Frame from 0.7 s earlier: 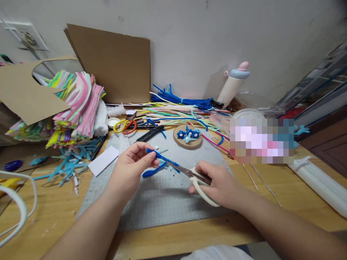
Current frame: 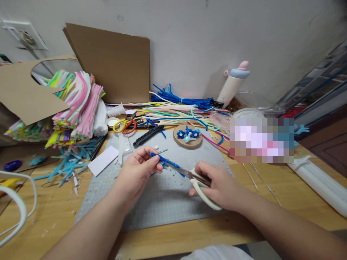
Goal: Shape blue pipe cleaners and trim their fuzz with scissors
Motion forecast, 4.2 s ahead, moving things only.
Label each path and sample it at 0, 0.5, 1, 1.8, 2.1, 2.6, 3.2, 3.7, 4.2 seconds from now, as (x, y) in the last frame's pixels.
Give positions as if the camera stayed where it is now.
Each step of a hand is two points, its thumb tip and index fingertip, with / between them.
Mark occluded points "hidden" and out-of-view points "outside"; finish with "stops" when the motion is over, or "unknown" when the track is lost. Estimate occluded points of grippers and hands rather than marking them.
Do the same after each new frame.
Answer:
white-handled scissors: (192, 176) (193, 176) (194, 165) (193, 167) (197, 166) (192, 172) (193, 174) stops
right hand: (188, 193)/(202, 182) (189, 191)/(204, 185) (189, 177)/(200, 172) (191, 179)/(195, 176) (192, 182)/(200, 174) (191, 185)/(201, 177) (190, 187)/(199, 183) (188, 193)/(200, 182) (188, 192)/(200, 186)

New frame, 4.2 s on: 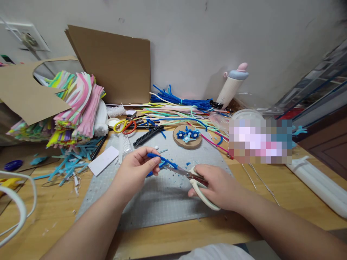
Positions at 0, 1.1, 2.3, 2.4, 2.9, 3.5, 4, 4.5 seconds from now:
blue pipe cleaner: (161, 159) (161, 156) (161, 159) (161, 157) (160, 158) (158, 157) (153, 153) (153, 154)
left hand: (163, 157)/(159, 157) (160, 155)/(157, 154) (160, 156)/(155, 153) (161, 156)/(156, 151) (161, 158)/(159, 158) (158, 155)/(159, 156) (154, 150)/(152, 151) (155, 151)/(151, 150)
right hand: (188, 191)/(199, 185) (189, 187)/(199, 183) (188, 191)/(201, 187) (188, 189)/(202, 187) (188, 189)/(200, 184) (190, 183)/(205, 182) (188, 188)/(197, 182) (189, 188)/(198, 184)

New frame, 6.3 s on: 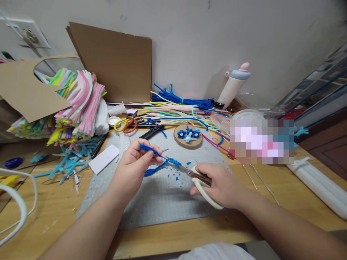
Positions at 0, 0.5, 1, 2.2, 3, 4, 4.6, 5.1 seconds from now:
white-handled scissors: (194, 175) (195, 165) (194, 165) (192, 169) (191, 171) stops
blue pipe cleaner: (154, 152) (153, 151) (152, 149) (163, 149) stops
blue pipe cleaner: (156, 170) (156, 170) (156, 170) (163, 160) (164, 158) stops
left hand: (157, 151)/(151, 149) (153, 147)/(149, 146) (150, 148)/(150, 148) (165, 161)/(164, 159) (167, 159)/(162, 157) (159, 153)/(157, 149) (162, 155)/(157, 153) (161, 154)/(159, 148)
right hand: (190, 189)/(202, 184) (190, 178)/(204, 177) (189, 178)/(203, 177) (191, 180)/(202, 178) (189, 182)/(200, 177) (188, 189)/(198, 182) (189, 187)/(200, 181) (190, 186)/(202, 183)

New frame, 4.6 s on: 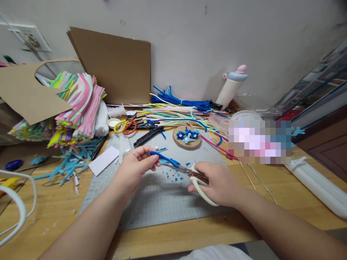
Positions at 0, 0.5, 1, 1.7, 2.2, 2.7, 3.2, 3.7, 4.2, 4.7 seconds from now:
white-handled scissors: (191, 173) (192, 173) (192, 174) (191, 174) (192, 175) (193, 174) (195, 162) (194, 165) (192, 172) (192, 175)
left hand: (161, 156)/(156, 154) (160, 154)/(158, 149) (158, 152)/(158, 146) (161, 155)/(157, 154) (160, 154)/(156, 155) (160, 153)/(157, 152) (161, 161)/(162, 159) (160, 162)/(161, 158) (156, 154)/(157, 154) (156, 155)/(157, 153)
right hand: (188, 188)/(198, 181) (189, 186)/(201, 184) (187, 190)/(199, 184) (188, 187)/(199, 183) (188, 187)/(200, 185) (188, 188)/(199, 185) (191, 172)/(204, 175) (189, 177)/(203, 178) (188, 188)/(200, 179) (188, 189)/(200, 185)

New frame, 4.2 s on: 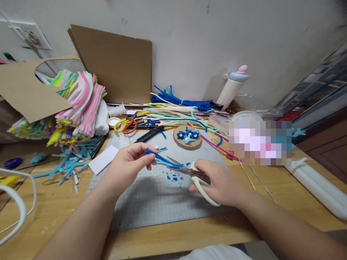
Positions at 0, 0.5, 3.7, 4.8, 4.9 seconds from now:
right hand: (189, 188)/(201, 179) (189, 189)/(200, 185) (189, 189)/(202, 185) (192, 177)/(196, 172) (192, 174)/(197, 172)

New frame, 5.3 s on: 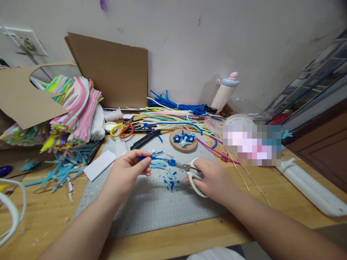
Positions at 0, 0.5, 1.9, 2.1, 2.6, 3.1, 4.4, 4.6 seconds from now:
white-handled scissors: (188, 168) (194, 171) (190, 172) (190, 172) (191, 174) (193, 173) (191, 178) (191, 178)
blue pipe cleaner: (155, 159) (151, 157) (155, 161) (154, 162) (154, 159) (153, 158) (159, 163) (159, 165)
left hand: (154, 158)/(151, 155) (150, 161)/(151, 156) (153, 162)/(153, 160) (153, 163)/(153, 160) (151, 160)/(151, 157) (150, 160)/(150, 158) (155, 164)/(155, 163) (156, 166)/(155, 161)
right hand: (189, 176)/(195, 173) (202, 176)/(202, 173) (187, 184)/(197, 180) (187, 185)/(198, 181) (188, 188)/(200, 184) (189, 187)/(203, 185) (188, 188)/(201, 188) (187, 191)/(202, 189)

